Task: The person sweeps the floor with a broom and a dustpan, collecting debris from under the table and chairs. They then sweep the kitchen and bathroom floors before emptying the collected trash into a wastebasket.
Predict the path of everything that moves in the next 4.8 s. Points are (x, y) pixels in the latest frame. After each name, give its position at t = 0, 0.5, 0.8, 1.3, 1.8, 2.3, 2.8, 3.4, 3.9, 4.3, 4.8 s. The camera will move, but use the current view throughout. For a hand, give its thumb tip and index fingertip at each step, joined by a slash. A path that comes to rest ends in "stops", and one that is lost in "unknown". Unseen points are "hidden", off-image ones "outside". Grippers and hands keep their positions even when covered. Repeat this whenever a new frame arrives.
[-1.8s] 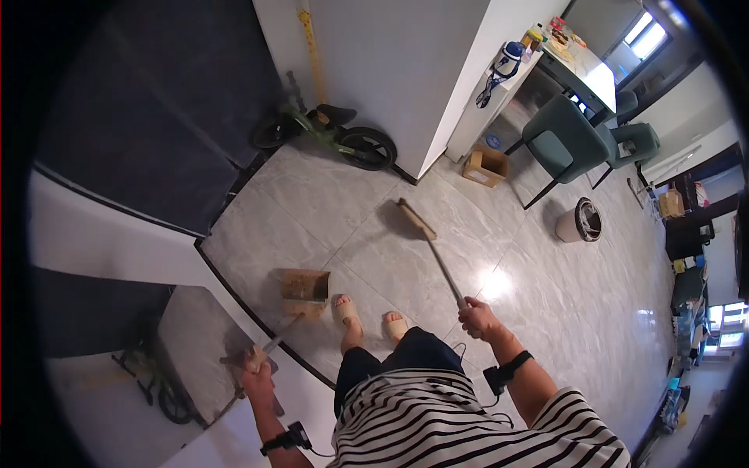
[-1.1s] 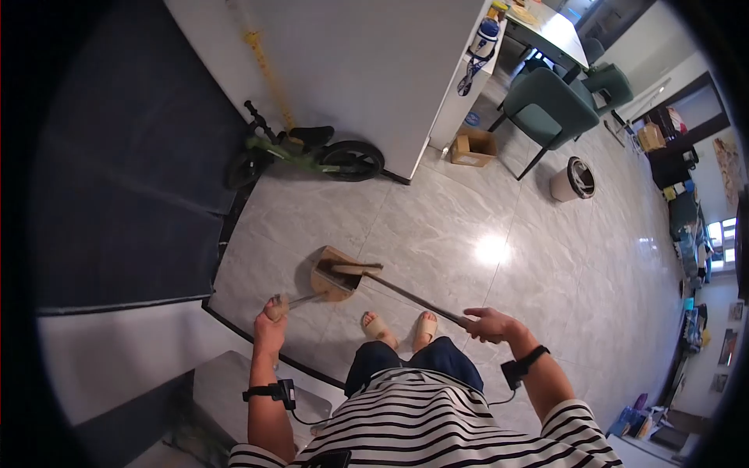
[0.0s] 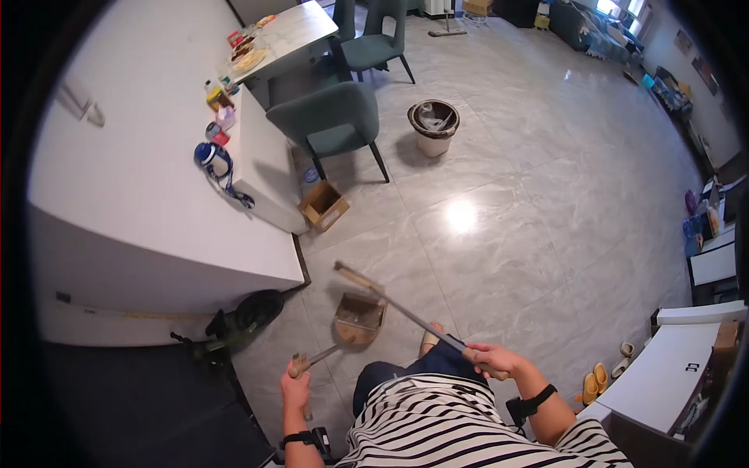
long-handled broom: (359, 278) (416, 165) (388, 144) (350, 116) (354, 109) (310, 190) (263, 166) (257, 162) (265, 162) (257, 140) (265, 161)
long-handled tan dustpan: (358, 321) (384, 204) (371, 174) (346, 181) (351, 210) (336, 223) (304, 240) (295, 258) (295, 252) stops
small open cardboard box: (324, 206) (324, 206) (324, 206) (324, 206) (316, 129) (317, 268) stops
small round blue container: (310, 175) (310, 175) (310, 175) (310, 175) (310, 175) (310, 175) (310, 175) (310, 175) (310, 175) (310, 175) (299, 194)
left hand: (306, 374)/(299, 358) (313, 259)/(307, 245) (314, 227)/(306, 220) (322, 237)/(310, 237) (340, 271)/(325, 277) (336, 300)/(324, 305) (331, 300)/(318, 307) (329, 312)/(317, 318) (323, 309)/(311, 316) (323, 311)/(311, 316) (319, 309)/(307, 312)
right hand: (471, 359)/(464, 346) (508, 258)/(503, 245) (484, 198)/(479, 195) (442, 123)/(431, 129) (449, 88)/(441, 98) (402, 121)/(397, 133) (333, 98)/(331, 105) (308, 147)/(308, 141) (305, 155)/(306, 154) (309, 155)/(308, 151) (329, 151)/(326, 150)

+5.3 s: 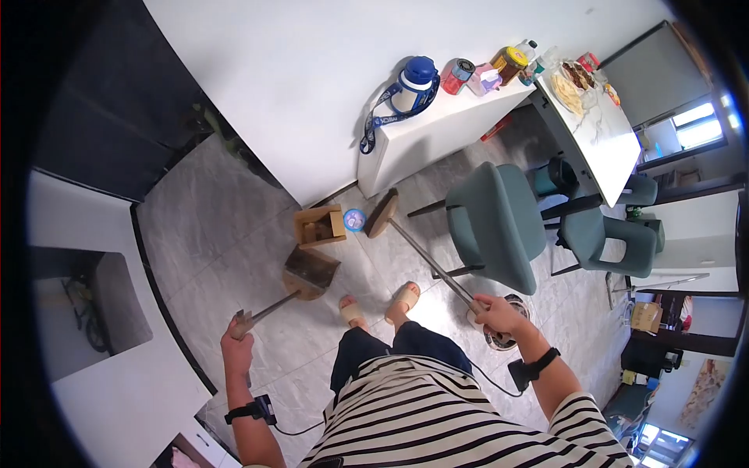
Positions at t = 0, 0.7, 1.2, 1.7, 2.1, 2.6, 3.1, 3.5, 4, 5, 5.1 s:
long-handled broom: (383, 214) (387, 223) (310, 231) (307, 215) (319, 225) (349, 226) (333, 257) (387, 248) (450, 242) (506, 423) (505, 430)
long-handled tan dustpan: (310, 274) (316, 285) (302, 302) (290, 302) (282, 304) (286, 298) (313, 277) (339, 270) (392, 276) (513, 409) (524, 411)
small open cardboard box: (320, 226) (320, 226) (277, 260) (272, 237) stops
small round blue container: (353, 220) (342, 207) (342, 207) (342, 207) (342, 207) (343, 248) (321, 265) (328, 262) (357, 262) (437, 324) (455, 325)
left hand: (248, 337)/(242, 316) (251, 352)/(243, 331) (244, 377)/(237, 358) (247, 381)/(238, 363) (247, 381)/(237, 361) (257, 367)/(250, 345) (271, 321)/(269, 296) (278, 321)/(279, 295) (321, 307)/(327, 283) (474, 465)/(483, 437) outside/(523, 445)
right hand: (477, 320)/(472, 297) (431, 311)/(427, 306) (399, 320)/(394, 313) (409, 271)/(405, 262) (426, 289)/(427, 295) (456, 320)/(454, 318) (447, 347)/(443, 351) (427, 349)/(425, 355) (457, 353)/(456, 345) outside outside

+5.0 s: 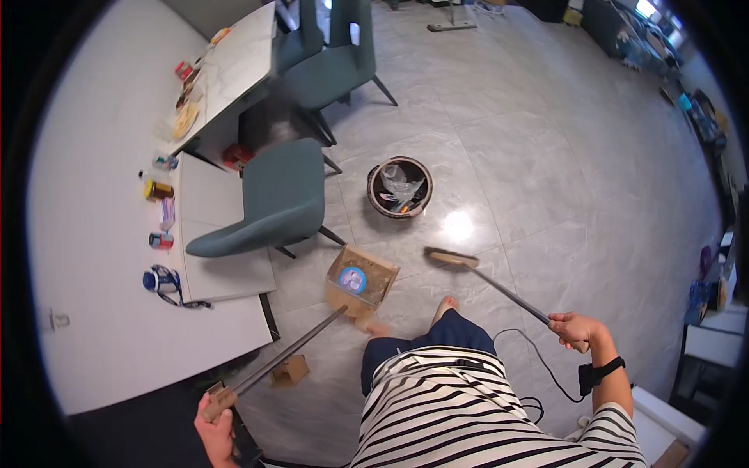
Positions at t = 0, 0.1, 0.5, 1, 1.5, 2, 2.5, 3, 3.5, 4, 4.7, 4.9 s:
long-handled broom: (452, 259) (480, 254) (488, 256) (502, 263) (507, 264) (504, 264) (506, 257) (550, 199) (535, 166) (551, 145) (524, 166) (531, 128)
long-handled tan dustpan: (359, 283) (383, 262) (445, 190) (526, 208) (537, 205) (526, 198) (473, 224) (540, 215) (508, 165) (518, 170) (517, 172) (522, 152)
small round blue container: (352, 280) (360, 261) (369, 177) (433, 173) (393, 196) stops
left hand: (228, 410)/(213, 389) (222, 402)/(204, 378) (254, 285)/(248, 239) (477, 247)/(500, 227) (496, 247)/(515, 229) (469, 207)/(481, 176) (247, 237)/(225, 192) (417, 208)/(404, 184) (461, 200)/(457, 186) (495, 215)/(478, 203) (503, 211)/(489, 202) (509, 193)/(494, 185)
right hand: (550, 324)/(549, 318) (555, 324)/(554, 318) (541, 341)/(537, 335) (537, 350)/(533, 344) (535, 351)/(530, 345) (535, 351)/(531, 343) (544, 346)/(539, 341) (562, 288)/(559, 288) (557, 246)/(558, 247) (594, 211)/(589, 208) (607, 206)/(596, 206) (608, 191)/(599, 190)

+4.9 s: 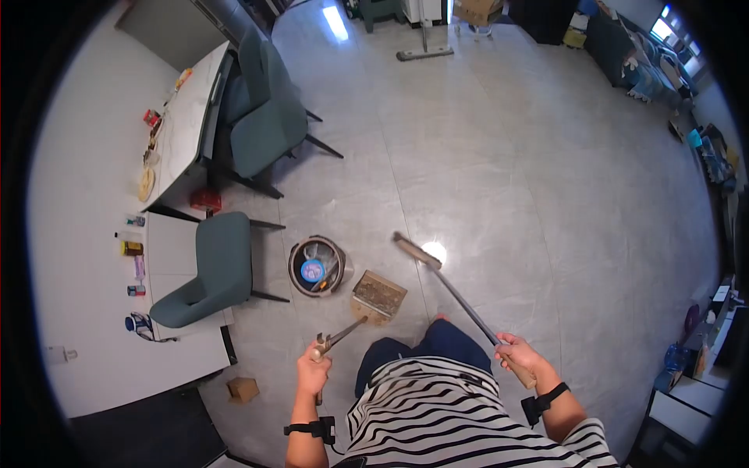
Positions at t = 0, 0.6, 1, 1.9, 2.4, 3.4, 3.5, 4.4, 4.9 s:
long-handled broom: (418, 252) (521, 209) (502, 167) (428, 20) (345, 2) (314, 24) (308, 21) outside (253, 21)
long-handled tan dustpan: (377, 298) (387, 139) (369, 85) (347, 33) (334, 21) (319, 32) (319, 31) (292, 5) (266, 18)
left hand: (327, 357)/(321, 343) (312, 205)/(309, 195) (322, 112)/(321, 109) (316, 46)/(314, 48) (319, 31)/(314, 34) (315, 31)/(314, 36) (318, 29)/(316, 34) (283, 12)/(279, 17) (271, 18)/(267, 25)
right hand: (497, 348)/(498, 335) (526, 299)/(527, 296) (494, 227)/(494, 229) (458, 37)/(459, 38) outside/(385, 4) outside/(351, 3) outside/(354, 0) outside outside/(291, 1)

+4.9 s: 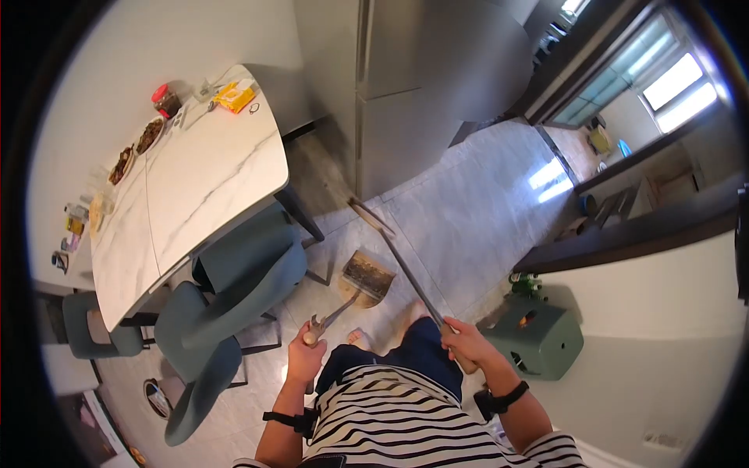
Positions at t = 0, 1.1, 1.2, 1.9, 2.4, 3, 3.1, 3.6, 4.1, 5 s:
long-handled broom: (371, 218) (303, 135) (305, 138) (319, 161) (328, 171) (308, 137) (308, 137) (313, 175) (324, 169) (340, 213)
long-handled tan dustpan: (365, 278) (326, 197) (326, 196) (338, 200) (335, 206) (334, 209) (334, 209) (335, 205) (339, 205) (343, 249)
left hand: (324, 343)/(314, 324) (340, 267)/(325, 263) (340, 265)/(324, 262) (339, 265)/(322, 263) (339, 266)/(323, 264) (337, 265)/(321, 261) (337, 267)/(321, 264) (336, 265)/(320, 263) (334, 259)/(320, 256) (347, 290)/(332, 289)
right hand: (444, 340)/(444, 320) (357, 172)/(352, 168) (365, 177)/(360, 173) (424, 195)/(413, 189) (425, 170)/(411, 170) (380, 158)/(376, 158) (365, 161)/(363, 161) (413, 189)/(409, 193) (411, 192)/(408, 193) (427, 218)/(419, 213)

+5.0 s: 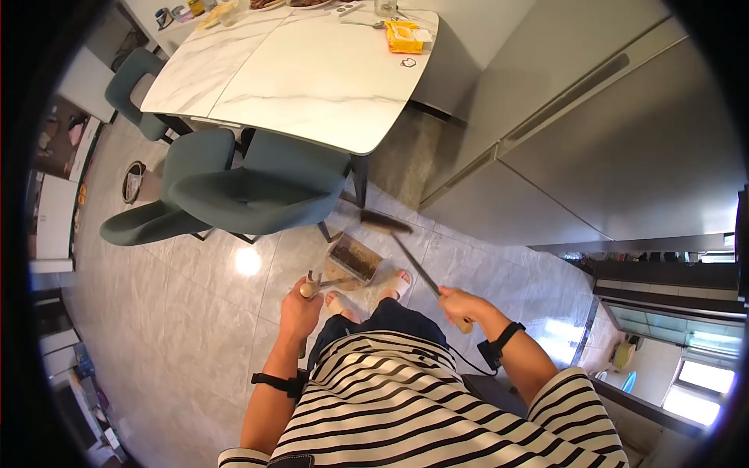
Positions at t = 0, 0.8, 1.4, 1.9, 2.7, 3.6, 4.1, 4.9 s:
long-handled broom: (385, 223) (429, 237) (430, 233) (382, 256) (479, 309) (598, 315) (580, 291) (612, 345)
long-handled tan dustpan: (351, 262) (355, 263) (346, 268) (351, 270) (441, 302) (562, 306) (579, 293) (616, 313)
left hand: (320, 295)/(311, 280) (326, 300)/(319, 280) (307, 305)/(300, 285) (302, 313)/(298, 292) (383, 324)/(384, 302) (546, 282)/(546, 273) (568, 278)/(565, 268) (622, 287)/(621, 280)
right hand: (439, 303)/(440, 288) (452, 328)/(452, 320) (468, 335)/(471, 322) (457, 364)/(455, 354) (468, 395)/(466, 388) (558, 361)/(557, 360) (568, 375)/(561, 370) (596, 370)/(588, 371)

